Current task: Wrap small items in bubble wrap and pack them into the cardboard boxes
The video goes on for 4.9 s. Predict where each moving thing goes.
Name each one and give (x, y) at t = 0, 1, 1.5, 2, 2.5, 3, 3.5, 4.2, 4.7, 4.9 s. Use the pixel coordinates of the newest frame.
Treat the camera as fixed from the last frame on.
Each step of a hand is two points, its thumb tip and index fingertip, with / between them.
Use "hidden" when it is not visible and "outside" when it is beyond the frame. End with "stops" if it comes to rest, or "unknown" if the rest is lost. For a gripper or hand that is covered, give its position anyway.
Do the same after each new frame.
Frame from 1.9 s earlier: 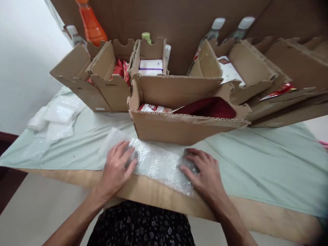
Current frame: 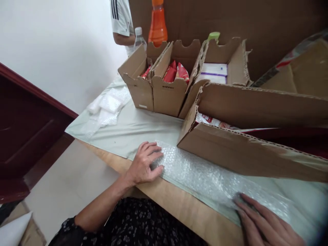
long bubble wrap sheet: (205, 178) (226, 206) (242, 224) outside (208, 203) (207, 201) (196, 193) (199, 210) (197, 198) (194, 196)
left hand: (160, 165)/(164, 156) (171, 170)/(178, 159) (201, 191)/(211, 181) (181, 172)/(178, 173) (159, 158)/(157, 155) (176, 191)/(190, 182) (151, 206)/(166, 181) (143, 186)/(147, 180) (152, 164)/(152, 152) (150, 163)/(145, 152)
right hand: (239, 210)/(228, 198) outside outside outside (297, 216)/(304, 215) (245, 237)/(255, 215) outside outside outside (265, 240)/(279, 231)

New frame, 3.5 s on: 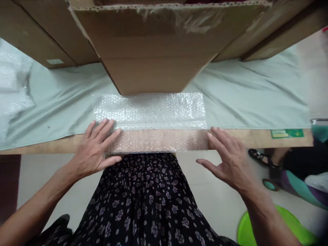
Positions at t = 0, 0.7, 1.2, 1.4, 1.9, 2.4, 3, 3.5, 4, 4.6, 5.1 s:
long bubble wrap sheet: (151, 123) (152, 132) (153, 127) (151, 126) (125, 133) (103, 121) (91, 103) (98, 101) (94, 105) (97, 114) (103, 116)
left hand: (122, 154)/(123, 128) (99, 144)/(104, 138) (105, 122)/(102, 112) (104, 123)/(96, 116) (68, 96)/(69, 87) (103, 133)/(107, 118) (95, 128)/(97, 120) (96, 126)/(102, 121) (103, 138)/(101, 130) (96, 138)/(92, 129) (88, 122)/(88, 115)
right hand: (195, 154)/(203, 130) (213, 144)/(207, 143) (200, 125)/(203, 124) (196, 125)/(203, 115) (163, 150)/(157, 132) (120, 160)/(114, 154) (106, 126)/(99, 109) (117, 133)/(108, 121) (113, 128)/(107, 127) (112, 130)/(106, 130) (112, 125)/(108, 123)

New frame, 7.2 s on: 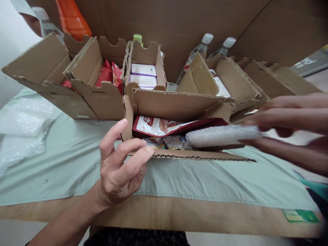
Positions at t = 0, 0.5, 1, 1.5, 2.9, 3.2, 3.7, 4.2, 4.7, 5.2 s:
long bubble wrap sheet: hidden (175, 141) (184, 131) (180, 183) (206, 174) (213, 167) (201, 151) (181, 116) (177, 95) (177, 95)
cardboard box with dark red snack pouch: (179, 130) (179, 130) (179, 130) (174, 172) (206, 163) (204, 152) (203, 135) (189, 112) (182, 93) (180, 95)
left hand: (140, 151)/(153, 152) (141, 152)/(155, 151) (132, 160)/(106, 127) (130, 211)/(120, 186) (169, 172)/(151, 143) (181, 171)/(162, 142) (179, 168)/(170, 137) (170, 149)/(160, 126) (165, 154)/(162, 132) (166, 154)/(163, 132)

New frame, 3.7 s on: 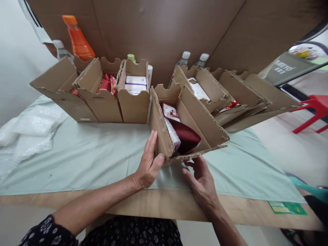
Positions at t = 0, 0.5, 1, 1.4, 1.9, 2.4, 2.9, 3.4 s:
long bubble wrap sheet: (172, 135) (162, 113) (156, 97) stops
cardboard box with dark red snack pouch: (182, 128) (174, 112) (166, 97) (165, 98) (166, 91) stops
cardboard box with white and purple packs: (135, 93) (135, 93) (135, 93) (135, 93) (135, 93) (135, 104) (179, 151) (155, 127)
left hand: (162, 155)/(156, 132) (159, 144)/(151, 125) (156, 149)/(153, 130) (156, 149)/(154, 130) (156, 149)/(157, 134) (124, 154)/(129, 153) (123, 163)/(112, 143) (128, 159)/(118, 139)
right hand: (182, 167)/(187, 152) (172, 136)/(179, 135) (172, 126)/(171, 127) (176, 102)/(174, 98) (139, 100)/(139, 94) (140, 112)/(139, 122) (209, 188)/(220, 160) (172, 147)/(177, 145)

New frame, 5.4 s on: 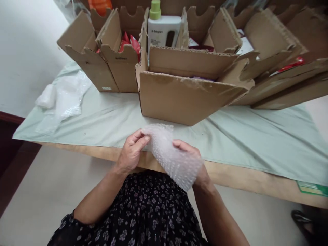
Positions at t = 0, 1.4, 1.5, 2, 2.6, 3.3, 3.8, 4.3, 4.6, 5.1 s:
short bubble wrap sheet: (172, 156) (161, 142) (162, 141) (166, 142) (175, 144) (165, 150) (163, 152) (162, 152) (163, 153) (163, 155)
left hand: (151, 135)/(152, 133) (149, 155)/(155, 144) (146, 153)/(153, 144) (146, 141)/(153, 129) (142, 147)/(144, 147) (151, 156)/(157, 141) (150, 158)/(152, 143) (166, 163)/(166, 141) (152, 170)/(156, 143) (133, 168)/(147, 155)
right hand: (169, 150)/(162, 148) (182, 153)/(177, 147) (190, 148)/(185, 143) (183, 139)/(184, 142) (202, 169)/(205, 164) (191, 163)/(191, 148) (186, 184)/(180, 167) (165, 156)/(168, 135) (190, 174)/(198, 150) (194, 174)/(182, 164)

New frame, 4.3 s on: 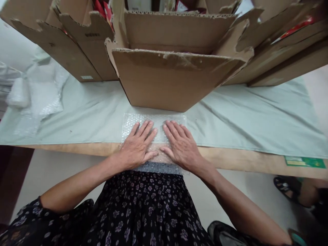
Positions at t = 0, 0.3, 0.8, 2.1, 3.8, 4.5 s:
cardboard box with white and purple packs: (172, 63) (172, 63) (172, 63) (172, 63) (172, 63) (121, 85)
short bubble wrap sheet: (155, 142) (155, 143) (155, 144) (161, 141) (177, 51) (122, 69)
left hand: (159, 152)/(158, 130) (146, 160)/(147, 133) (126, 161)/(139, 147) (128, 140)/(129, 128) (96, 39)/(99, 38) (95, 113)/(77, 96)
right hand: (158, 145)/(160, 124) (184, 160)/(191, 136) (187, 160)/(175, 152) (194, 149)/(195, 130) (307, 31)/(283, 41) (169, 86)/(166, 66)

